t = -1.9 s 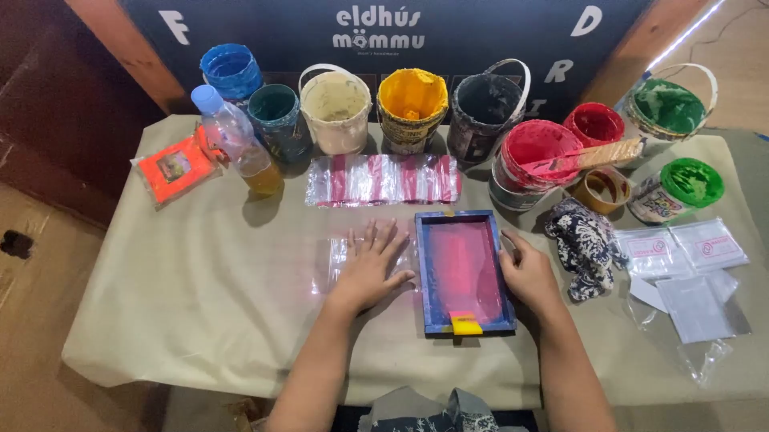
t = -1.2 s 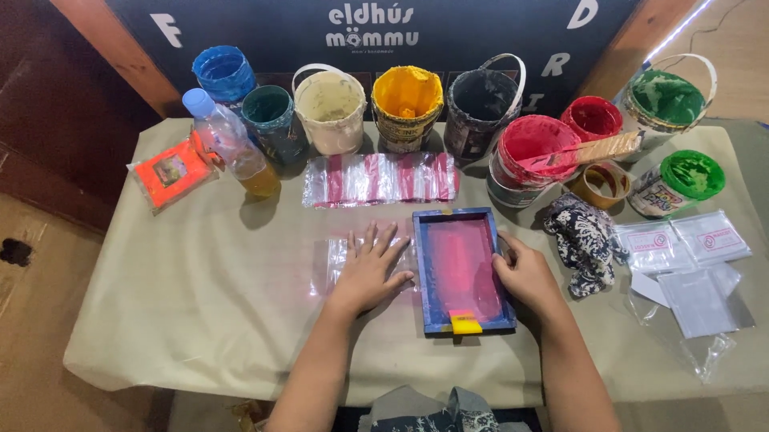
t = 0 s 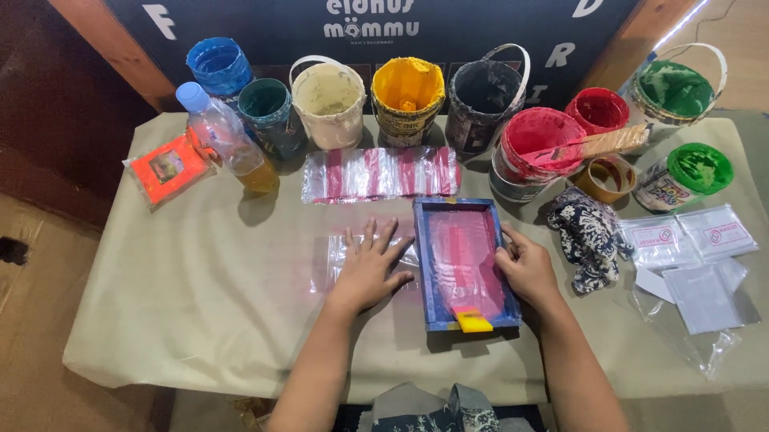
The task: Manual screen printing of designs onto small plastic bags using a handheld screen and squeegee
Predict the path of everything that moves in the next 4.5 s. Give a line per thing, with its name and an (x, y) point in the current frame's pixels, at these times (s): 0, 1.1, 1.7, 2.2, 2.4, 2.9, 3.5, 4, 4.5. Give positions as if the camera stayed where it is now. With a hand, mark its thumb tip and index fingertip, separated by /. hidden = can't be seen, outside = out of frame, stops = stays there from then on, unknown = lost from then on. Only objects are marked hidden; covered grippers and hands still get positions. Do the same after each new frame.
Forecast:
blue wooden printing screen: (465, 264) (467, 262) (468, 261) (468, 262) (465, 265) (436, 269) (409, 262) stops
small yellow squeegee: (472, 320) (475, 320) (476, 320) (475, 322) (471, 323) (435, 327) (409, 319) stops
left hand: (414, 275)/(412, 240) (414, 274)/(412, 238) (414, 274)/(412, 238) (413, 276)/(411, 237) (412, 276)/(411, 236) (405, 251)/(381, 257) (369, 246)/(357, 255) (373, 248)/(361, 254) (372, 246)/(363, 254)
right hand: (501, 252)/(501, 226) (503, 250)/(503, 223) (505, 249)/(503, 221) (503, 250)/(504, 221) (500, 250)/(501, 222) (474, 257)/(476, 226) (507, 236)/(503, 221) (483, 255)/(477, 243) (478, 258)/(471, 241)

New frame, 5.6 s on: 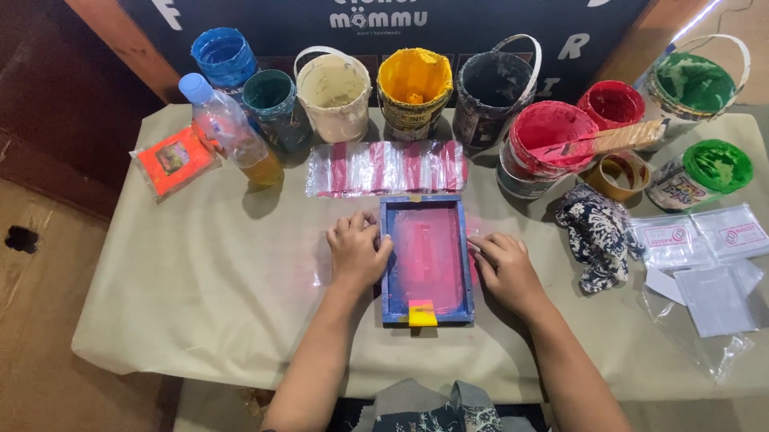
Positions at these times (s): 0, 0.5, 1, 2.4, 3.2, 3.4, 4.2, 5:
small yellow squeegee: (422, 314) (423, 315) (423, 317) (423, 317) (421, 286) (432, 240) (431, 294) (422, 266)
left hand: (387, 239)/(375, 247) (386, 241)/(375, 246) (333, 235)/(326, 238) (350, 237)/(342, 217) (389, 295)/(385, 228) stops
right hand: (477, 254)/(466, 240) (475, 257)/(465, 242) (486, 254)/(483, 238) (486, 249)/(481, 234) (423, 293)/(418, 290) (430, 250)/(426, 242) (440, 302)/(430, 289) (435, 269)/(417, 262)

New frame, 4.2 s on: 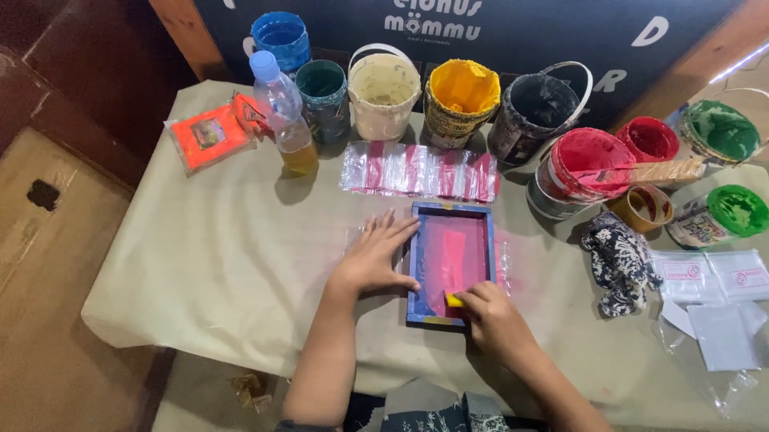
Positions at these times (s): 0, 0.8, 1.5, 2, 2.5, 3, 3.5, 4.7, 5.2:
small yellow squeegee: (455, 300) (450, 271) (471, 223) (462, 303) (456, 241) (454, 313) (472, 232) (452, 312) (473, 237)
right hand: (467, 308)/(458, 295) (465, 275)/(449, 266) (479, 229)/(473, 225) (476, 311)/(463, 301) (466, 248)/(459, 236) (458, 324)/(457, 306) (480, 236)/(475, 233) (464, 322)/(454, 304) (483, 242)/(475, 235)

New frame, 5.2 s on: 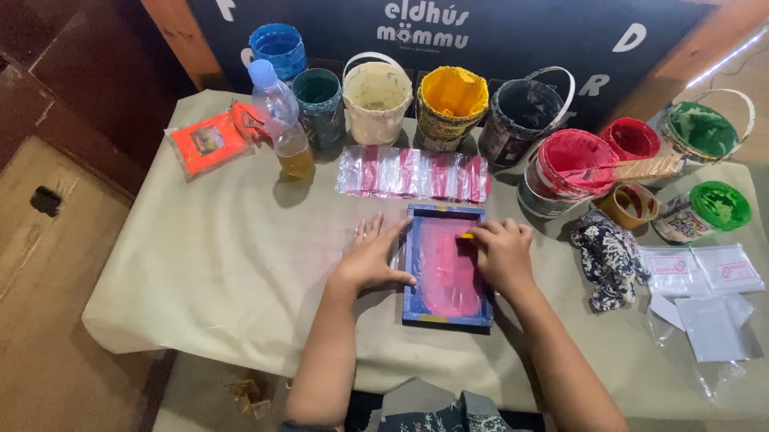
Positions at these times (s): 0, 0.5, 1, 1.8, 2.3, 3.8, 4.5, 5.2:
small yellow squeegee: (466, 236) (459, 314) (450, 244) (452, 272) (436, 259) (458, 297) (466, 283) (448, 251)
left hand: (416, 285)/(411, 216) (418, 285)/(412, 217) (421, 291)/(417, 226) (420, 230)/(418, 225) (418, 220)/(417, 208) (415, 227)/(417, 211) stops
right hand: (475, 240)/(468, 234) (468, 326)/(460, 308) (462, 250)/(453, 243) (464, 280)/(453, 273) (445, 267)/(437, 255) (474, 307)/(462, 300) (478, 289)/(466, 280) (457, 257)/(450, 249)

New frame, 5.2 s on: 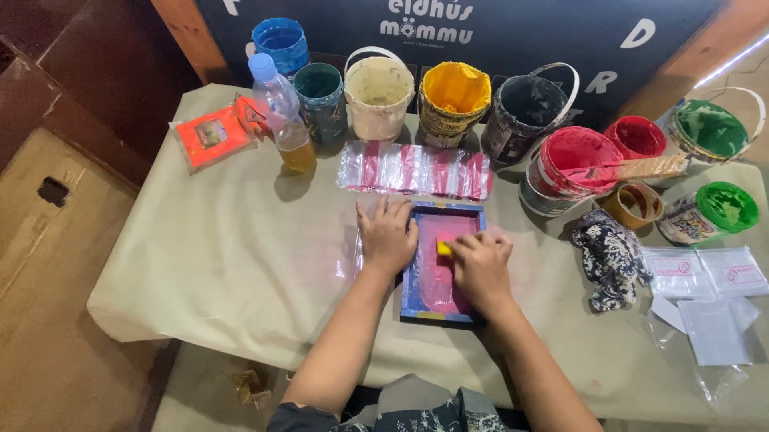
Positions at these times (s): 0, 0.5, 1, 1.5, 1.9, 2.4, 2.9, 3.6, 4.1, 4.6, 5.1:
small yellow squeegee: (445, 248) (453, 278) (452, 278) (457, 240) (443, 279) (448, 249) (434, 283) (454, 241) (444, 313) (451, 316) (450, 316)
left hand: (412, 224)/(414, 207) (412, 225)/(414, 207) (411, 223)/(413, 207) (411, 224)/(413, 206) (409, 222)/(410, 205) (409, 224)/(411, 206) (408, 223)/(410, 205) (413, 223)/(414, 204) (412, 222)/(412, 203) (415, 236)/(398, 242) (415, 243)/(399, 256)
right hand: (454, 255)/(447, 246) (465, 284)/(458, 277) (462, 286)/(452, 277) (469, 245)/(461, 240) (456, 288)/(444, 275) (461, 260)/(451, 249) (448, 289)/(434, 278) (463, 250)/(455, 241) (449, 323)/(446, 308) (506, 228)/(503, 225) (497, 247)/(497, 242)

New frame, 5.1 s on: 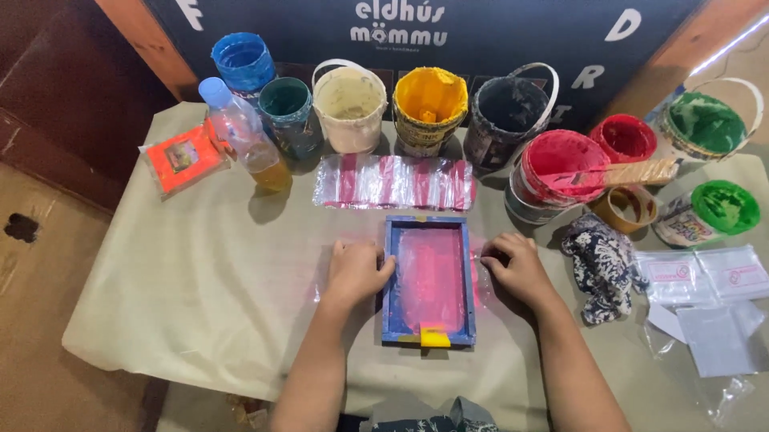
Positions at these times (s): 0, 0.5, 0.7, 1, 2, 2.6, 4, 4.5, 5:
blue wooden printing screen: (428, 281) (427, 280) (427, 280) (427, 281) (427, 280) (426, 279) (386, 276) stops
small yellow squeegee: (434, 337) (433, 335) (432, 336) (430, 336) (428, 335) (428, 335) (384, 334) stops
clear plastic bag strip: (404, 275) (404, 275) (404, 275) (404, 275) (404, 275) (404, 275) (433, 274) (449, 282) (456, 282)
left hand: (394, 261)/(378, 276) (393, 256)/(378, 271) (393, 257)/(378, 274) (393, 256)/(376, 273) (398, 256)/(375, 276) (399, 257)/(375, 276) (356, 255)/(340, 272) (348, 262)/(331, 282) (353, 261)/(334, 281)
right hand: (482, 259)/(482, 254) (483, 260)/(483, 256) (484, 259)/(483, 256) (484, 260)/(482, 256) (483, 261)/(482, 257) (484, 261)/(484, 258) (488, 270)/(487, 262) (515, 273)/(514, 265) (522, 271)/(521, 264)

